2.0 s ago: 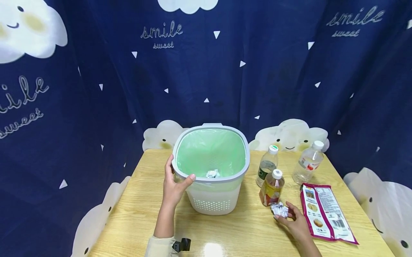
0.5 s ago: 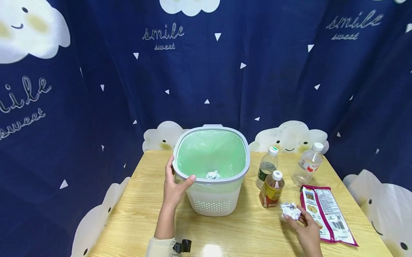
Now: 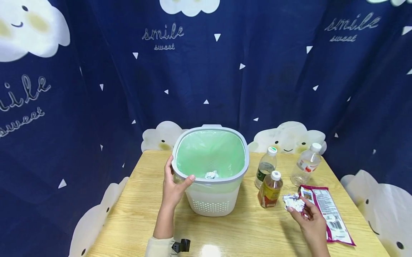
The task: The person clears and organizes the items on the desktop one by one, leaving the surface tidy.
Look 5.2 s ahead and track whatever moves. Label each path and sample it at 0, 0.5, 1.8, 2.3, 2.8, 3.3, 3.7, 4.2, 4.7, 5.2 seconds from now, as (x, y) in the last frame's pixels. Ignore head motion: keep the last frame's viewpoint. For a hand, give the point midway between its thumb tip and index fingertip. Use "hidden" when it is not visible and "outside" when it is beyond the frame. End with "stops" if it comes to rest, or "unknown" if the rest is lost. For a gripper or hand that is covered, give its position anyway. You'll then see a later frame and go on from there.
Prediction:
crumpled white paper ball: (294, 203) (291, 189) (273, 161) (266, 150) (260, 140) (250, 131) (241, 127) (232, 125) (224, 127) (214, 129)
right hand: (296, 202) (294, 189) (277, 160) (270, 150) (264, 140) (254, 131) (245, 126) (235, 125) (226, 127) (217, 129)

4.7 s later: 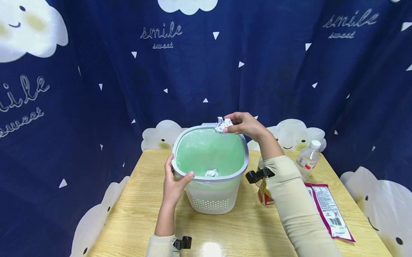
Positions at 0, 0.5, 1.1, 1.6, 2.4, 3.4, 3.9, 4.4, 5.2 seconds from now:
crumpled white paper ball: (223, 125) (214, 127) (208, 136) hidden hidden hidden hidden hidden hidden
right hand: (226, 125) (216, 128) (210, 136) (216, 134) (228, 138) (251, 150) (260, 157) (266, 164) (281, 173)

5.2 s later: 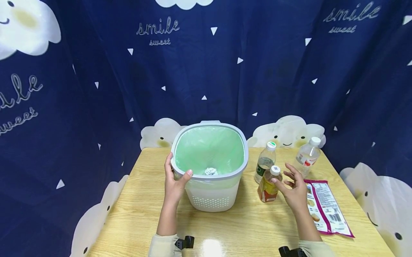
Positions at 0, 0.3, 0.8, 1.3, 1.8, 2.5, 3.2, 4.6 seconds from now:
iced tea bottle with red and yellow label: (270, 186) (270, 186) (270, 186) (268, 185) (268, 186) (271, 185) (265, 176) (270, 132)
right hand: (281, 171) (281, 173) (279, 175) (275, 176) (275, 177) (279, 172) (281, 161) (284, 122)

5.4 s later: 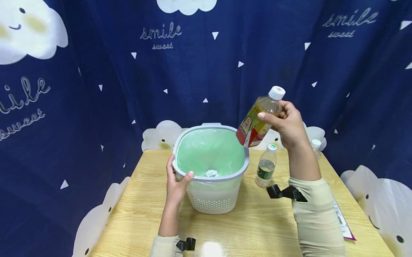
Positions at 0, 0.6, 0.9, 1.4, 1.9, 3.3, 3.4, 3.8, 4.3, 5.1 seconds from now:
iced tea bottle with red and yellow label: (259, 119) (236, 117) (227, 115) (218, 124) (213, 133) (204, 173) stops
right hand: (266, 110) (241, 104) (230, 103) (218, 113) (213, 123) (223, 129) (226, 129) (237, 133) (253, 139) (268, 151)

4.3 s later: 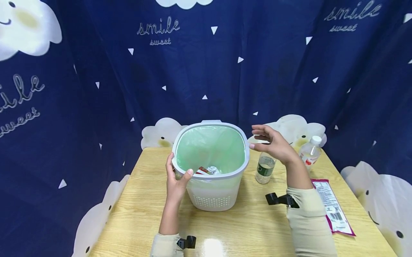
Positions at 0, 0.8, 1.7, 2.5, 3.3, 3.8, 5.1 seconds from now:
clear water bottle with green label: (266, 164) (266, 164) (266, 164) (266, 163) (267, 164) (271, 167) (272, 141)
right hand: (253, 136) (268, 149) (277, 154) (273, 152) (272, 154) (279, 156) (285, 127)

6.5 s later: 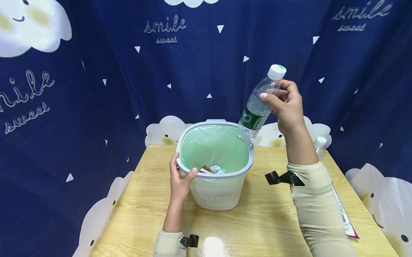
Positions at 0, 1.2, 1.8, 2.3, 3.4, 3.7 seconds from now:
clear water bottle with green label: (259, 106) (223, 112) (214, 124) (214, 130) (212, 167) (212, 167)
right hand: (270, 90) (227, 96) (215, 109) (215, 115) (233, 126) (246, 131)

